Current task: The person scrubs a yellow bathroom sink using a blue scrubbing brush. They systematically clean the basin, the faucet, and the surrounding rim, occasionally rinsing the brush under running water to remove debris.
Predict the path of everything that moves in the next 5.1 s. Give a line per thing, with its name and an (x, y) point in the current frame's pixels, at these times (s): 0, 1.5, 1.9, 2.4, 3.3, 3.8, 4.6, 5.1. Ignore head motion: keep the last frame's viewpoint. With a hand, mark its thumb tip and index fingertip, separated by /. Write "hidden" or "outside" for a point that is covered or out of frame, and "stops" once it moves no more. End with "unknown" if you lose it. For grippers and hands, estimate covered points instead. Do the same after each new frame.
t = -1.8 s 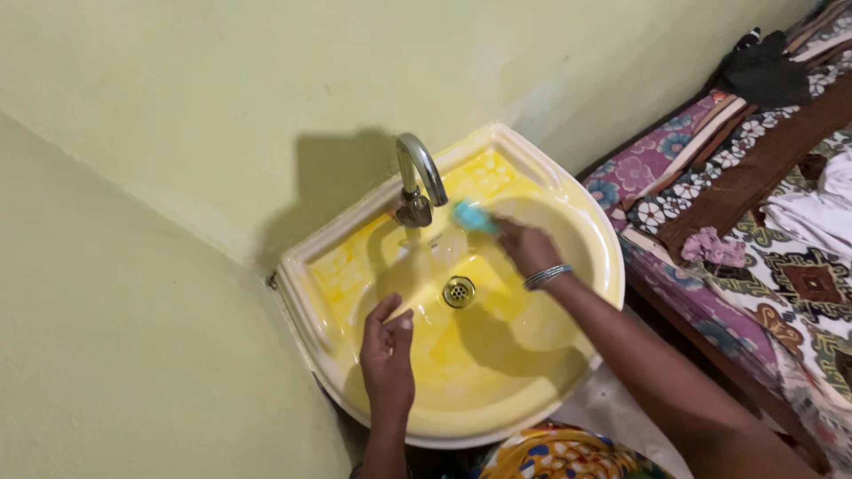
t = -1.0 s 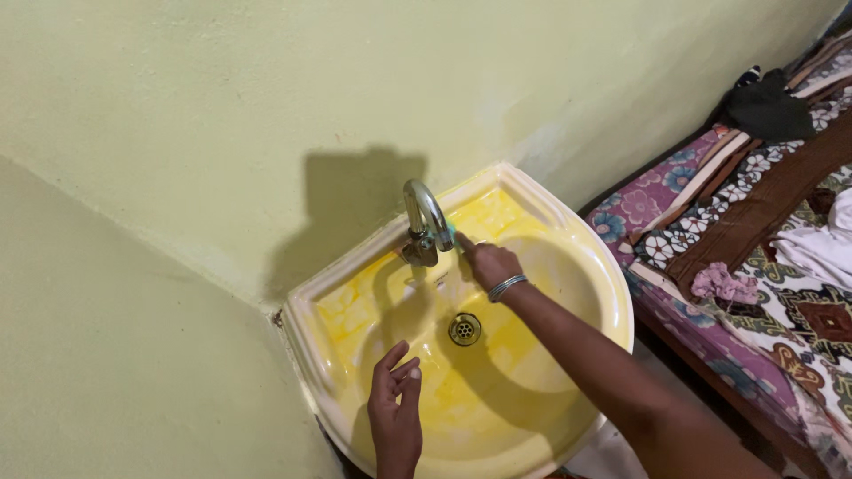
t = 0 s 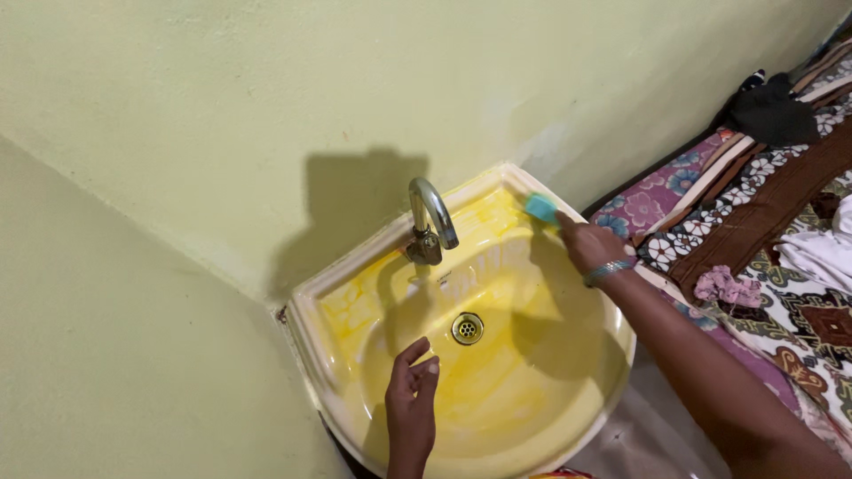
turquoise scrubbing brush: (554, 217) (504, 171) (480, 214) (542, 235) (537, 291) (430, 344) (456, 313) (530, 253)
left hand: (433, 367)/(424, 344) (458, 235)/(482, 207) (376, 225)/(399, 189) (381, 231)/(411, 194) (351, 231)/(379, 194) (352, 240)/(377, 206) (338, 235)/(362, 202) (349, 236)/(374, 205)
right hand: (563, 235)/(558, 212) (506, 180)/(506, 177) (483, 224)/(484, 213) (548, 253)/(546, 232) (547, 299)/(545, 294) (453, 352)/(430, 341) (477, 320)/(456, 310) (553, 265)/(536, 255)

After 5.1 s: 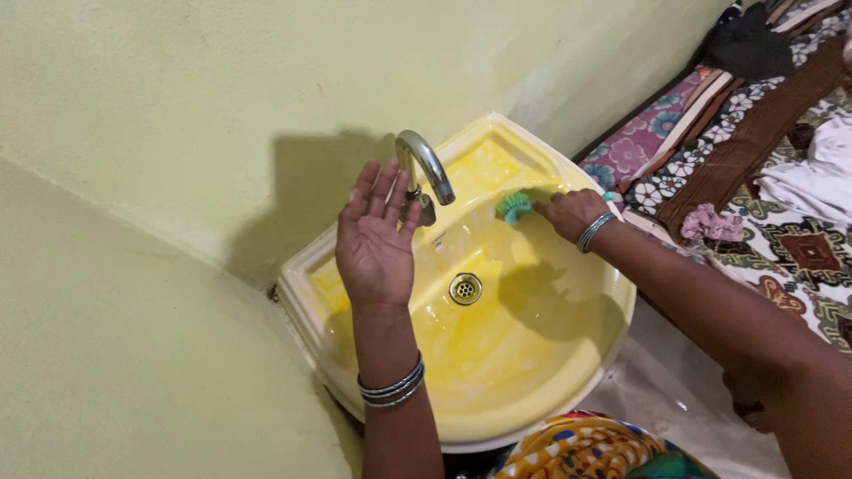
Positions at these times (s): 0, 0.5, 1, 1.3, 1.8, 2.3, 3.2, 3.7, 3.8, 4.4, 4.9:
turquoise scrubbing brush: (531, 205) (454, 270) (538, 204) (450, 263) (545, 213) (437, 317) (512, 230) (514, 294) (516, 294) (539, 271) (487, 288)
left hand: (351, 199)/(372, 165) (341, 198)/(363, 164) (352, 198)/(373, 164) (336, 199)/(357, 164) (335, 202)/(358, 168) (321, 213)/(342, 181) (360, 218)/(365, 204) (435, 220)/(416, 204) (438, 214)/(418, 205) (424, 208)/(416, 209) (409, 218)/(408, 214)
right hand: (556, 213)/(537, 206) (466, 282)/(458, 274) (555, 216)/(539, 206) (465, 274)/(459, 265) (563, 217)/(546, 207) (457, 317)/(446, 310) (516, 240)/(520, 233) (526, 299)/(520, 290) (530, 296)/(523, 290) (550, 262)/(540, 261) (451, 261)/(452, 261)

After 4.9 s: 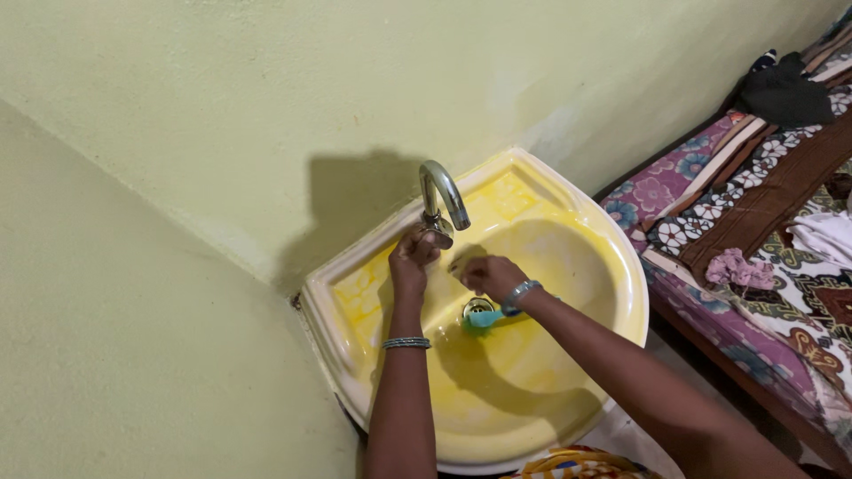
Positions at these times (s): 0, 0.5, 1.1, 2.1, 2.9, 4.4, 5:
turquoise scrubbing brush: (501, 314) (501, 314) (501, 314) (501, 314) (456, 290) (425, 273) (408, 276)
chrome faucet handle: (439, 239) (441, 238) (450, 225) (436, 241) stops
left hand: (429, 237)/(428, 234) (437, 247)/(433, 238) (450, 227)/(442, 207) (389, 271)/(381, 262) (321, 290)/(310, 284) (317, 305)/(314, 299) (310, 306)/(306, 296)
right hand: (466, 281)/(468, 282) (450, 247)/(462, 259) (437, 127)/(444, 144) (487, 256)/(485, 252) (483, 288)/(473, 277) (442, 272)/(433, 258) (422, 287)/(417, 263)

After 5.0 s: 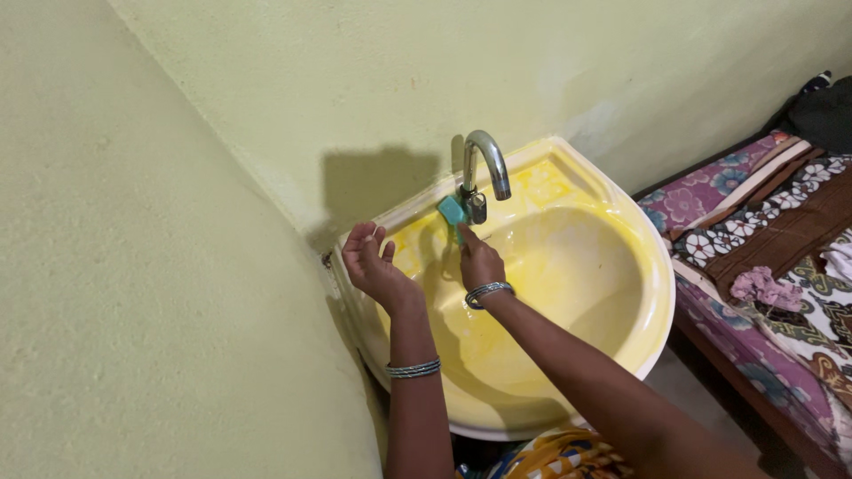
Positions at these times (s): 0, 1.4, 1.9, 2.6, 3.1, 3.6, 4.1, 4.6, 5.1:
turquoise scrubbing brush: (459, 228) (468, 235) (402, 258) (492, 247) (522, 221) (506, 219) (565, 186) (537, 190) (561, 186)
left hand: (368, 239)/(365, 230) (357, 239)/(351, 228) (352, 234)/(343, 223) (322, 249)/(307, 237) (333, 244)/(323, 233) (340, 246)/(330, 235) (346, 244)/(339, 233) (356, 245)/(349, 233) (358, 242)/(351, 232)
right hand: (464, 247)/(462, 224) (474, 250)/(474, 232) (412, 285)/(408, 259) (507, 273)/(503, 249) (532, 233)/(529, 217) (518, 230)/(512, 218) (580, 201)/(570, 183) (547, 200)/(540, 190) (569, 199)/(567, 186)

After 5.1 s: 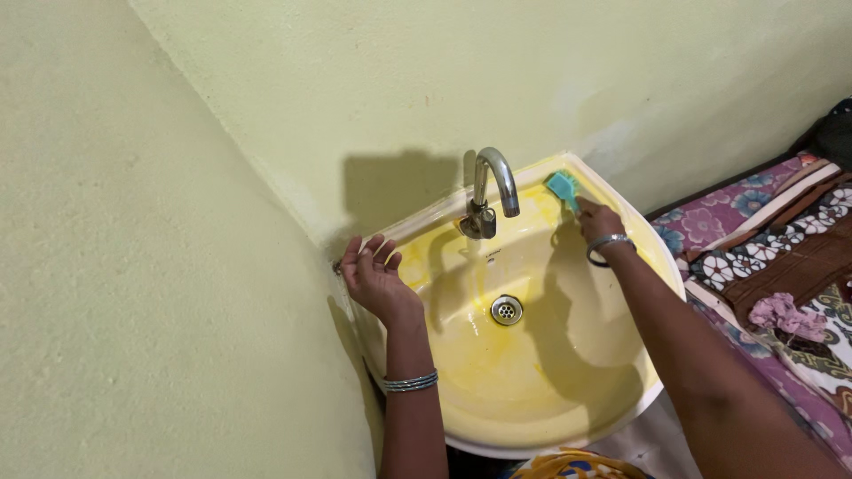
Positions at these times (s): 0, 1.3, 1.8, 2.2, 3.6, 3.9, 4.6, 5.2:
turquoise scrubbing brush: (571, 201) (463, 239) (401, 266) (398, 285) (435, 233) (465, 234) (528, 225) (506, 246)
left hand: (363, 251)/(357, 240) (315, 277)/(305, 256) (327, 274)/(311, 255) (325, 271)/(318, 252) (327, 275)/(327, 246) (328, 273)/(328, 246) (342, 265)/(338, 245) (350, 266)/(344, 247)
right hand: (579, 214)/(577, 201) (471, 251)/(468, 234) (405, 281)/(401, 259) (414, 297)/(401, 276) (442, 258)/(442, 230) (470, 256)/(474, 232) (539, 237)/(534, 222) (520, 259)/(512, 245)

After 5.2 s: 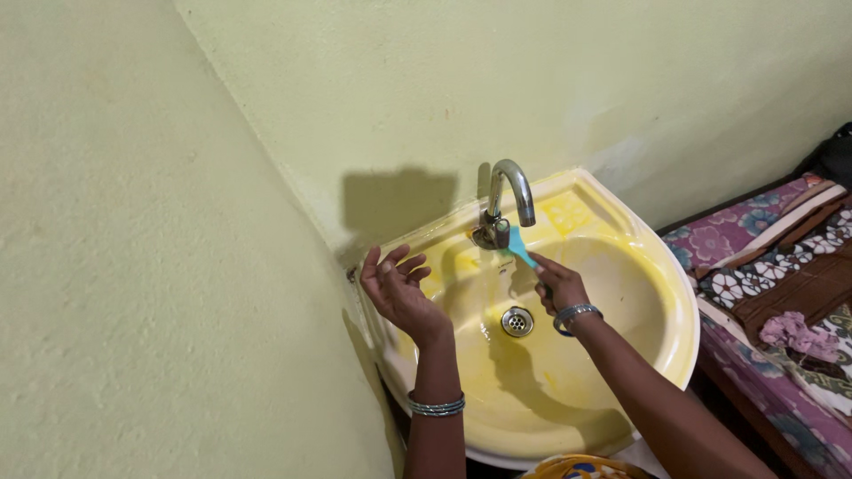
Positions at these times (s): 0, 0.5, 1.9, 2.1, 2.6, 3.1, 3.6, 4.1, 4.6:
turquoise scrubbing brush: (524, 255) (490, 241) (529, 268) (531, 266) (533, 272) (528, 283) (527, 244) (539, 235) (544, 237)
left hand: (384, 266)/(377, 249) (386, 264)/(377, 247) (396, 265)/(384, 252) (398, 266)/(384, 252) (401, 266)/(390, 250) (406, 262)/(397, 247) (489, 306)/(470, 266) (638, 395)/(636, 383) (559, 337)/(543, 323)
right hand: (538, 268)/(530, 255) (497, 270)/(492, 241) (538, 290)/(538, 267) (542, 290)/(540, 267) (545, 296)/(544, 271) (542, 308)/(539, 282) (539, 255)/(534, 242) (552, 245)/(542, 237) (560, 245)/(548, 239)

